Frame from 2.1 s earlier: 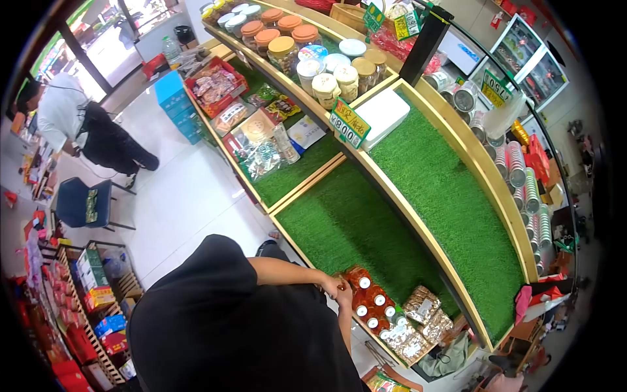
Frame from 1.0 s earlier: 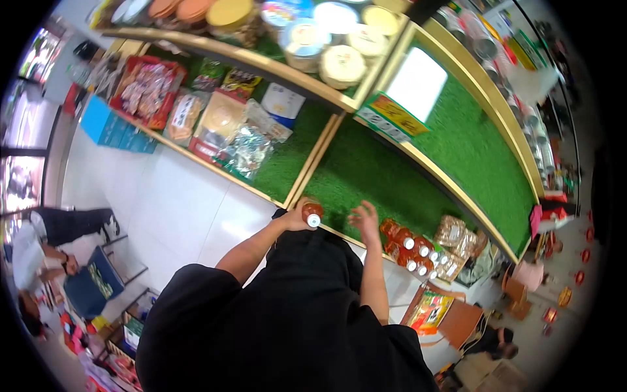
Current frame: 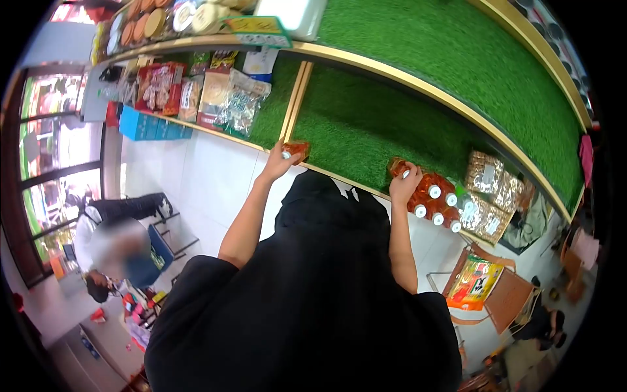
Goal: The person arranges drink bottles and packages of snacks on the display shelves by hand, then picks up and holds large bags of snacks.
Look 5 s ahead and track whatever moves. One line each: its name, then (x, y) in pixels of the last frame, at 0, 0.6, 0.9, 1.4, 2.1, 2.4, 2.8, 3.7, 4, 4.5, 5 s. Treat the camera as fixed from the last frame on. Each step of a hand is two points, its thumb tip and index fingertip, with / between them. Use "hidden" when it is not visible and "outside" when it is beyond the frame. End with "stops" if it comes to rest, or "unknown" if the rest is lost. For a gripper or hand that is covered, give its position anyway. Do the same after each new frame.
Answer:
amber drink bottle with white cap: (295, 152) (287, 141) (289, 139) (294, 134) (290, 147) stops
amber drink bottle with white cap: (401, 170) (336, 144) (307, 133) (306, 131) (297, 128) stops
amber drink bottle with white cap: (430, 186) (430, 186) (430, 186) (430, 186) (430, 186) (430, 186) (420, 179) (371, 169) (333, 160) (316, 155) (312, 156)
amber drink bottle with white cap: (418, 205) (418, 205) (418, 205) (418, 205) (418, 205) (418, 205) (418, 205) hidden hidden hidden (403, 191)
left hand: (298, 157)/(284, 137) (292, 145)/(293, 135) (290, 143)/(281, 125) (293, 139)/(285, 121) (292, 137)/(280, 123) (291, 135)/(282, 127) (377, 184)/(369, 173) (359, 167)/(364, 170) (314, 162)/(321, 164) (298, 160)/(309, 161) (295, 178)/(296, 175)
right hand: (403, 173)/(410, 163) (322, 133)/(330, 127) (286, 133)/(283, 127) (290, 142)/(309, 123) (338, 155)/(338, 138) (445, 193)/(446, 184) (430, 193)/(433, 181) (362, 176)/(359, 168) (315, 168)/(310, 163) (301, 166)/(292, 159) (409, 212)/(413, 198)

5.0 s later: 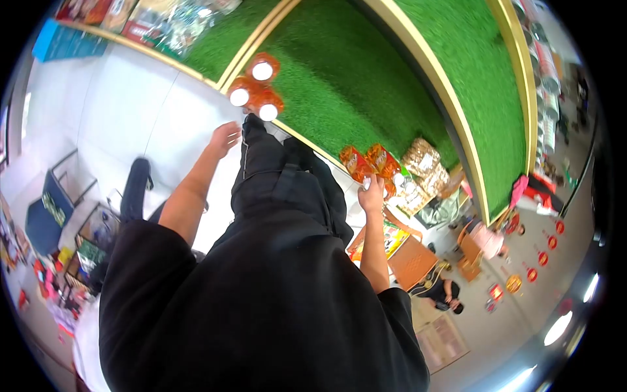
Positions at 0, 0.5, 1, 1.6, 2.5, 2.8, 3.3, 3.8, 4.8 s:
amber drink bottle with white cap: (357, 165) (353, 157) (311, 111) (289, 82) (305, 93) stops
amber drink bottle with white cap: (371, 180) (371, 180) (371, 180) (371, 180) (371, 180) (371, 177) (367, 177) (354, 162) (305, 117)
left hand: (238, 128)/(238, 123) (306, 151)/(306, 138) (320, 128)/(327, 104) (291, 94)/(294, 74) (354, 129)/(354, 115) (380, 171)/(378, 164) (378, 185)/(377, 173) (352, 170)/(360, 156) (323, 137)/(317, 122)
right hand: (362, 189)/(369, 176) (363, 171)/(368, 163) (327, 126)/(333, 117) (291, 87)/(297, 77) (406, 187)/(411, 183) (395, 194)/(400, 189) (386, 190)/(393, 188) (361, 162)/(366, 167) (356, 153)/(360, 148)

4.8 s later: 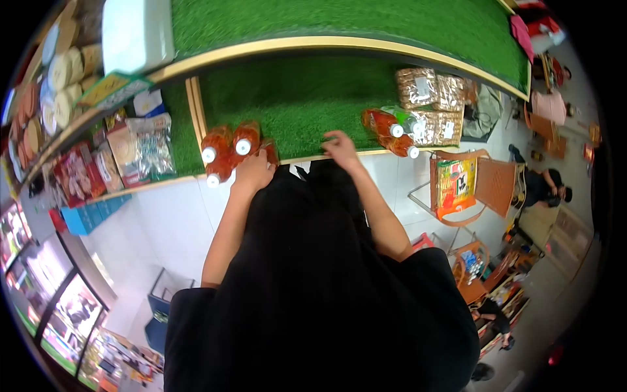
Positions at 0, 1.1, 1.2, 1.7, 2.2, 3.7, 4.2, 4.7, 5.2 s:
amber drink bottle with white cap: (381, 122) (368, 125) (361, 124) (298, 127) (275, 137) stops
left hand: (273, 166)/(263, 158) (369, 143)/(370, 130) (358, 145)/(361, 132) (300, 137)/(298, 124) (269, 156)/(266, 138) (271, 176)/(260, 175) (288, 192)/(272, 190) (353, 260)/(351, 259) (374, 210)/(372, 208)
right hand: (325, 146)/(327, 138) (366, 135)/(365, 123) (351, 136)/(352, 125) (297, 133)/(297, 123) (273, 148)/(265, 135) (367, 137)/(361, 133) (382, 189)/(378, 187) (405, 179)/(401, 174) (423, 200)/(424, 201)

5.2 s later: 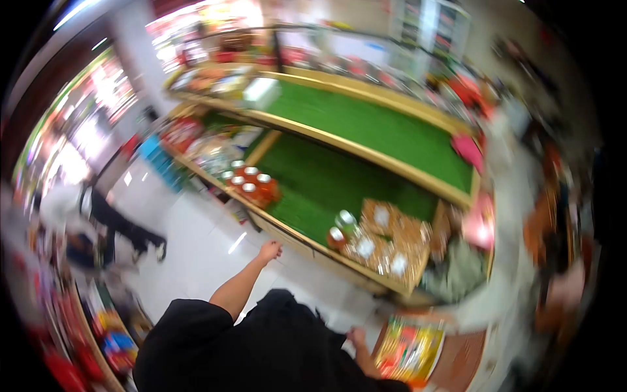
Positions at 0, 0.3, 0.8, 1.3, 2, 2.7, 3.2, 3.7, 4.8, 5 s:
amber drink bottle with white cap: (336, 238) (336, 238) (336, 238) (336, 238) (336, 238) (332, 238) (328, 236) (270, 205) stops
left hand: (281, 247)/(283, 251) (328, 303)/(328, 304) (331, 283)/(331, 285) (328, 271)/(327, 274) (371, 282)/(369, 284) (340, 243)/(327, 233) (322, 233)/(318, 224) (272, 202)/(266, 194) (299, 183)/(299, 177) (326, 200)/(327, 202)
right hand: (347, 331)/(349, 333) (353, 355)/(351, 355) (335, 367)/(333, 366) (378, 350)/(375, 350) (401, 358)/(397, 358) (371, 261)/(372, 260) (319, 235)/(322, 232) (267, 198)/(268, 199) (296, 138)/(297, 135) (336, 189)/(342, 183)

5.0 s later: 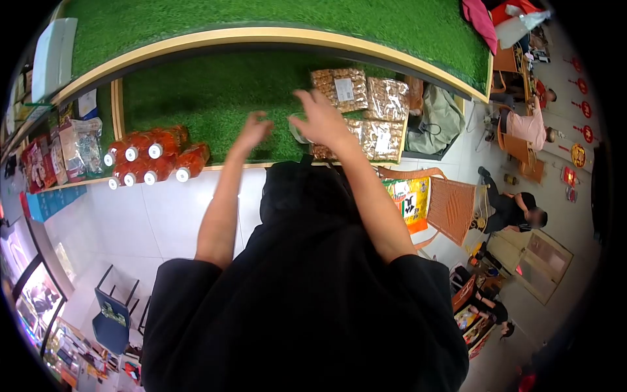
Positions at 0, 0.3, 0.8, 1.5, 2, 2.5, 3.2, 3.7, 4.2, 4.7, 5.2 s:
green-label drink bottle: (298, 128) (297, 126) (216, 125) (195, 135) stops
clear pack of brown snack bars: (343, 140) (343, 140) (343, 140) (343, 140) (343, 140) (343, 140) (343, 140) (335, 139) (234, 140) stops
left hand: (268, 121)/(266, 117) (285, 129)/(298, 136) (209, 154)/(219, 143) (216, 149)/(223, 142) (272, 123)/(273, 131) (317, 169)/(313, 170) (320, 190)/(312, 181) (314, 161)/(308, 144) (229, 164)/(220, 154) (242, 153)/(234, 149) (311, 102)/(307, 85)
right hand: (294, 123)/(296, 103) (294, 134)/(298, 120) (211, 135)/(215, 126) (353, 163)/(351, 160) (345, 261)/(343, 262) (359, 255)/(356, 255) (382, 204)/(379, 201) (344, 150)/(356, 141) (243, 166)/(239, 155) (350, 152)/(348, 149) (343, 100)/(360, 98)

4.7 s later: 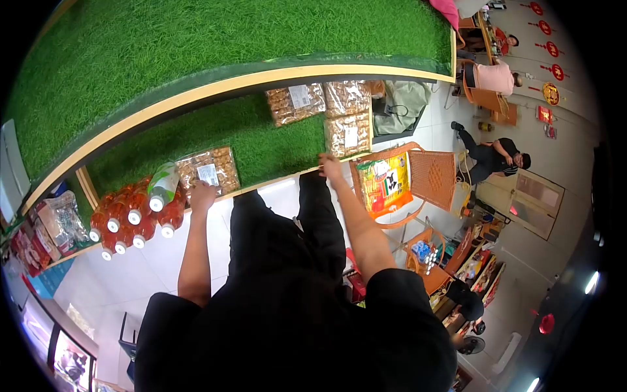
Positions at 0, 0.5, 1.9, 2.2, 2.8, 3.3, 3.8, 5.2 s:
clear pack of brown snack bars: (296, 102) (290, 102) (195, 126) (195, 126) (195, 126) (195, 126) (195, 126) hidden
clear pack of brown snack bars: (349, 135) (349, 135) (339, 136) (279, 142) (269, 151) (270, 155) (263, 155) (455, 52)
clear pack of brown snack bars: (347, 97) (347, 97) (347, 97) (347, 97) (329, 91) (256, 103) stops
left hand: (215, 188)/(206, 186) (269, 121)/(261, 104) (311, 153)/(303, 140) (276, 148)/(266, 133) (260, 182)/(249, 158) (243, 177)/(239, 164) (245, 159)/(244, 158) (425, 75)/(438, 49)
right hand: (320, 159)/(318, 155) (302, 106)/(319, 98) (352, 141)/(361, 134) (306, 160)/(302, 150) (329, 113)/(348, 101) (291, 133)/(300, 121) (283, 165)/(293, 151) (454, 62)/(466, 58)

